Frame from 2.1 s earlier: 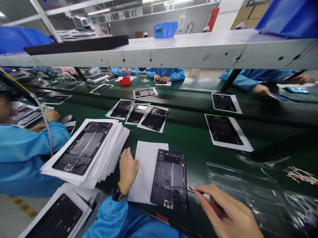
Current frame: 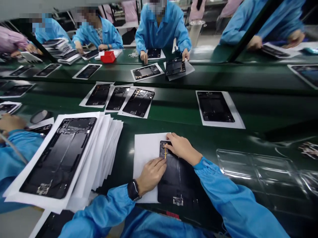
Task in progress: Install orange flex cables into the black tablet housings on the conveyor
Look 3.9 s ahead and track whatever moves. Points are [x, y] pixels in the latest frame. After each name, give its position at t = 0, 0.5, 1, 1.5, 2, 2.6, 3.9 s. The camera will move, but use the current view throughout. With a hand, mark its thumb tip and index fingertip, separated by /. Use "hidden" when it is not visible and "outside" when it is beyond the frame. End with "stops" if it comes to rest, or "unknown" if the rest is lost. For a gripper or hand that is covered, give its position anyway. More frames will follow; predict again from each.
orange flex cable: [165, 152] [167, 151] [168, 152] [166, 154] [158, 156] [153, 158] [166, 167]
left hand: [165, 168]/[167, 166] [165, 168]/[168, 166] [169, 171]/[168, 167] [162, 172]/[168, 167] [163, 176]/[167, 159] [164, 180]/[164, 154] [169, 141]/[166, 141]
right hand: [166, 145]/[168, 140] [166, 145]/[168, 139] [166, 145]/[168, 139] [180, 158]/[182, 160] [166, 169]/[163, 170] [166, 171]/[162, 173] [205, 185]/[203, 179]

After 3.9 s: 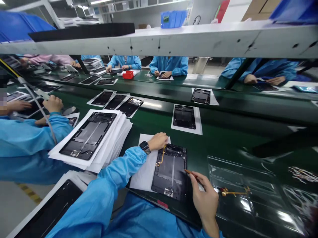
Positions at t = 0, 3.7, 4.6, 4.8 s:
black tablet housing: [170, 171] [130, 104] stops
orange flex cable: [162, 155] [125, 102] stops
orange flex cable: [235, 192] [215, 184] [166, 142] [166, 143]
white paper sheet: [148, 165] [130, 106] stops
left hand: [168, 142]/[166, 143] [157, 153]/[157, 151] [163, 147]/[167, 150] [163, 147]/[166, 149]
right hand: [192, 176]/[192, 173] [229, 183]/[225, 176] [167, 137]/[166, 138] [167, 138]/[166, 137]

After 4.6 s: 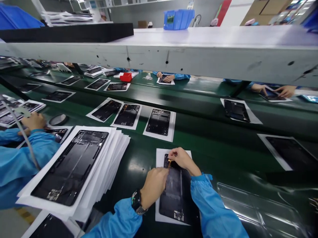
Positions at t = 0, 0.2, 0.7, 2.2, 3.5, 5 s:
left hand: [166, 174]/[170, 176] [166, 173]/[169, 175] [166, 171]/[169, 172] [168, 176]/[171, 174] [168, 179]/[173, 175] [166, 191]/[170, 168]
right hand: [170, 158]/[169, 159] [169, 157]/[168, 156] [170, 158]/[170, 161] [169, 157]/[171, 153] [180, 160]/[173, 159] [167, 182]/[165, 182]

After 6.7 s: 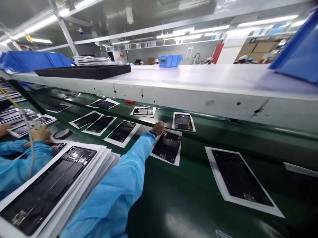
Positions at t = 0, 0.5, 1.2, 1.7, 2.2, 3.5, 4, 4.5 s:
black tablet housing: [122, 131] [137, 157] [179, 226] [179, 232] outside outside outside outside
white paper sheet: [123, 133] [139, 159] [181, 230] outside outside outside outside outside

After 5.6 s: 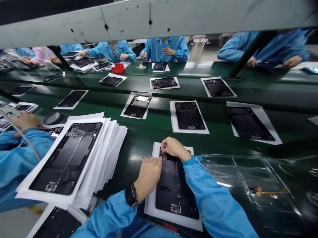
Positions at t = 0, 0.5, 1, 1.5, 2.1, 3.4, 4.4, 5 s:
orange flex cable: [162, 155] [165, 157] [165, 158] stops
left hand: [159, 164]/[162, 160] [161, 168]/[164, 166] [163, 167]/[168, 165] [164, 172]/[167, 169] [165, 172]/[167, 170] [161, 180]/[163, 168] [157, 179]/[163, 159] [157, 179]/[163, 160]
right hand: [165, 150]/[163, 151] [164, 150]/[168, 146] [163, 151]/[167, 146] [165, 151]/[170, 145] [165, 151]/[170, 145] [171, 175]/[170, 175] [162, 173]/[162, 177] [160, 174]/[160, 178]

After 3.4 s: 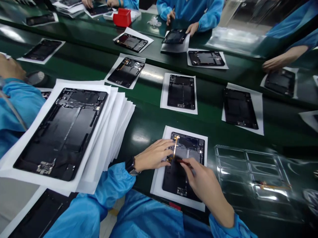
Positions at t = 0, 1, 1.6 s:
left hand: [171, 166]/[175, 155] [167, 164]/[176, 146] [166, 165]/[176, 147]
right hand: [185, 163]/[182, 163] [173, 160]/[172, 163] [171, 161]/[170, 164]

